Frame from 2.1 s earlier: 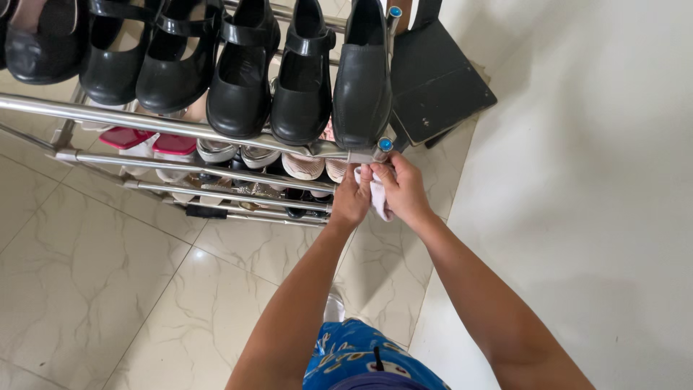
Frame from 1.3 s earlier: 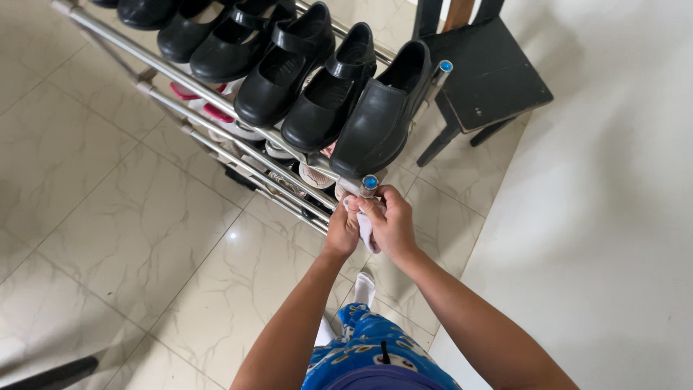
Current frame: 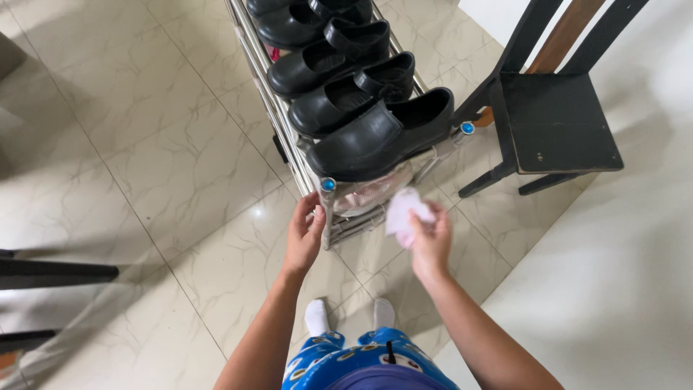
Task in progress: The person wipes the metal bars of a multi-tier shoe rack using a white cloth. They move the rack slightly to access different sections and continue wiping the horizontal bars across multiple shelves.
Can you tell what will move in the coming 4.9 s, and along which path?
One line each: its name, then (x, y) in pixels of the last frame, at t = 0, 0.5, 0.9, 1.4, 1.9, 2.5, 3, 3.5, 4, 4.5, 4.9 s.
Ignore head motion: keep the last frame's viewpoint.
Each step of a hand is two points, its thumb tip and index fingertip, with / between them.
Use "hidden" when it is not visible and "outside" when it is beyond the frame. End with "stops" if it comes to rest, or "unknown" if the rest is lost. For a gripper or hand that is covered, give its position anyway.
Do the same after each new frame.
metal shoe rack with shoes: (336, 97) (346, 103) (351, 110) (376, 118) (381, 116) (370, 109) (344, 100) (324, 102) (327, 109) (326, 126) (331, 136)
white cloth: (405, 213) (356, 200) (439, 192) (415, 207) (410, 207) (368, 209) (354, 205) (310, 253) (356, 230) (387, 214) (379, 191)
left hand: (322, 206)/(321, 192) (313, 196)/(310, 186) (300, 182)/(302, 173) (318, 175)/(324, 170) (320, 167)/(327, 164) (294, 148)/(283, 155) (366, 197)/(361, 188) (318, 188)/(328, 202) (274, 191)/(298, 209) (218, 202)/(244, 203) (181, 182)/(204, 174)
right hand: (410, 213)/(423, 201) (358, 196)/(371, 183) (443, 188)/(463, 176) (421, 199)/(426, 181) (415, 200)/(424, 185) (375, 202)/(392, 186) (347, 193)/(349, 193) (307, 219)/(323, 193) (362, 225)/(357, 211) (399, 198)/(392, 194) (390, 155)/(384, 154)

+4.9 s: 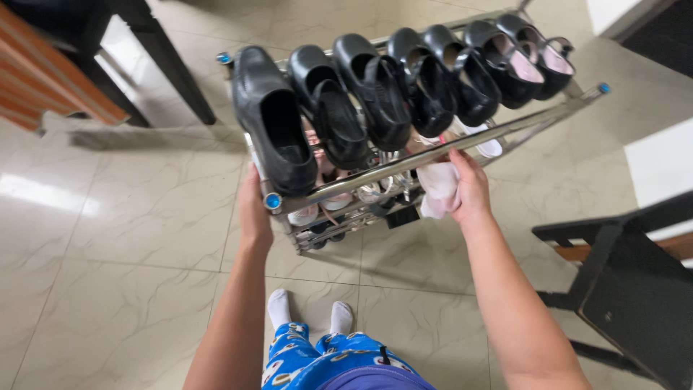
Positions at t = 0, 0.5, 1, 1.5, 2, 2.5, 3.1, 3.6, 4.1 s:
metal shoe rack with shoes: (395, 130) (411, 136) (400, 118) (405, 120) (397, 108) (383, 101) (387, 102) (401, 104) (385, 99)
white cloth: (439, 188) (414, 200) (393, 183) (387, 187) (383, 174) (365, 173) (358, 180) (369, 182) (370, 175)
left hand: (250, 171)/(269, 163) (283, 164)/(308, 161) (276, 156)/(298, 147) (275, 159)/(286, 151) (265, 152)/(285, 147) (244, 149)/(263, 146) (240, 144)/(261, 146) (254, 144)/(275, 149) (260, 146)/(281, 150)
right hand: (455, 152)/(448, 149) (441, 162)/(442, 152) (422, 137)/(418, 136) (414, 147)/(416, 142) (405, 134)/(404, 133) (386, 131)/(392, 127) (382, 141)/(376, 147) (396, 141)/(409, 139) (394, 135)/(390, 134)

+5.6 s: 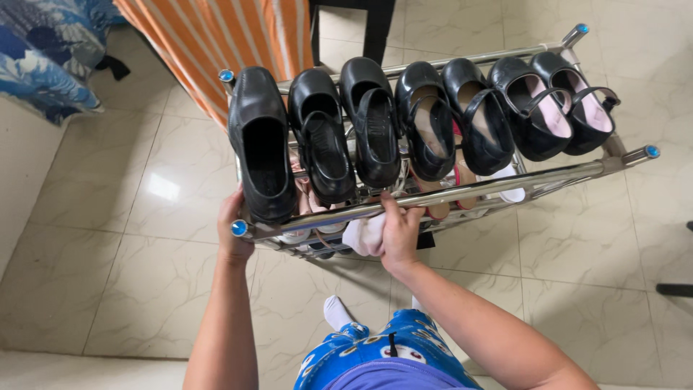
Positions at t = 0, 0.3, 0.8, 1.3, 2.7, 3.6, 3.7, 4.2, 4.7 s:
metal shoe rack with shoes: (412, 157) (381, 171) (356, 205) (279, 251) (279, 222) (224, 239) (226, 237) (220, 244) (218, 248)
white cloth: (365, 235) (352, 259) (362, 295) (321, 325) (366, 173) (308, 164) (310, 163) (303, 158) (306, 158)
left hand: (237, 189)/(254, 182) (208, 235)/(222, 215) (209, 325)/(221, 295) outside/(169, 380) outside outside outside outside outside
right hand: (388, 196)/(401, 190) (363, 214)/(376, 206) (359, 248)/(365, 237) (302, 280)/(307, 265) (354, 129)/(352, 133) (287, 124)/(289, 119) stops

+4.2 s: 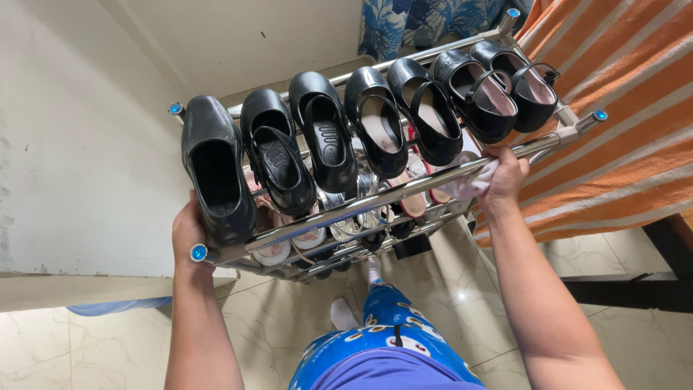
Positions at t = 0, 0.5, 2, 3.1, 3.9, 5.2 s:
metal shoe rack with shoes: (363, 163) (360, 163) (402, 188) (358, 160) (346, 150) (333, 127)
white cloth: (470, 182) (473, 184) (430, 262) (351, 230) (414, 228) (471, 175)
left hand: (191, 191)/(216, 191) (190, 189)/(214, 190) (224, 222)/(248, 213) (154, 138)/(193, 161) (107, 163)/(166, 159) (273, 165)/(248, 137)
right hand: (496, 145)/(499, 148) (498, 146)/(500, 150) (447, 219)/(442, 208) (381, 198)/(372, 192) (430, 200)/(431, 196) (516, 131)/(514, 127)

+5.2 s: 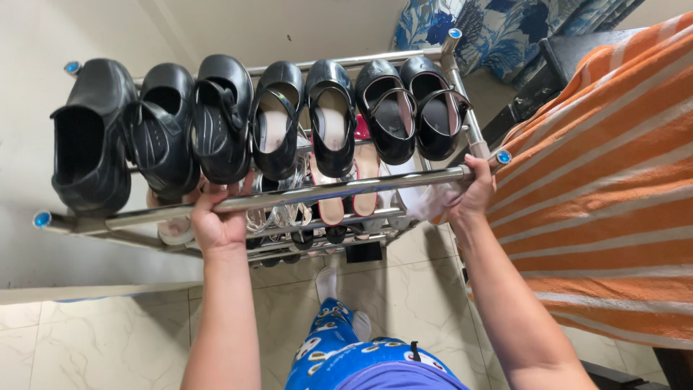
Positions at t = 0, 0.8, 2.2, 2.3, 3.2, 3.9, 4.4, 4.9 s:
metal shoe rack with shoes: (281, 157) (270, 155) (280, 147) (277, 146) (265, 137) (269, 142) (267, 129) (241, 121)
white cloth: (431, 200) (423, 179) (429, 188) (426, 186) (419, 173) (397, 170) (332, 165) (415, 141)
left hand: (222, 195)/(198, 169) (232, 201)/(204, 174) (227, 192)/(207, 170) (226, 192)/(202, 171) (219, 183)/(192, 158) (221, 180)/(208, 155) (223, 162)/(217, 144) (203, 157)/(190, 140)
right hand: (470, 155)/(471, 151) (461, 134)/(454, 129) (470, 148)/(471, 150) (465, 144)/(465, 146) (452, 128)/(449, 131) (414, 166)/(406, 162) (353, 152)/(344, 150) (441, 129)/(454, 121)

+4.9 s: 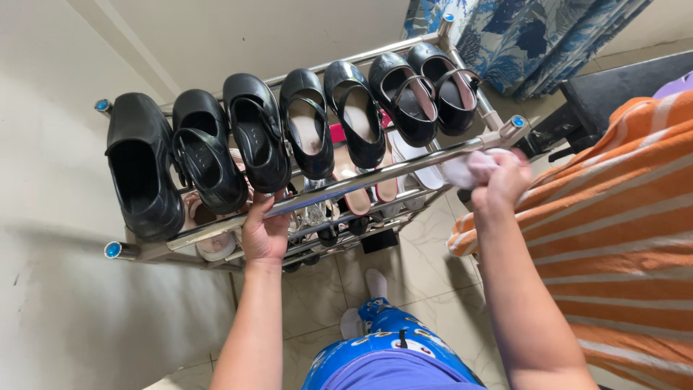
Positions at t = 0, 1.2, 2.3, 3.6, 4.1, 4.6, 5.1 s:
metal shoe rack with shoes: (303, 163) (312, 169) (307, 174) (303, 171) (294, 173) (300, 170) (293, 171)
white cloth: (470, 169) (516, 101) (503, 100) (310, 211) (368, 235) (422, 209) (427, 209)
left hand: (269, 201)/(256, 185) (273, 216)/(257, 197) (267, 216)/(252, 196) (263, 214)/(258, 192) (253, 220)/(250, 198) (226, 229)/(189, 209) (218, 234)/(178, 208)
right hand: (498, 156)/(511, 148) (541, 95)/(536, 69) (508, 118)/(509, 93) (344, 244)/(333, 229) (386, 228)/(367, 213) (434, 184)/(425, 168) (449, 181)/(435, 174)

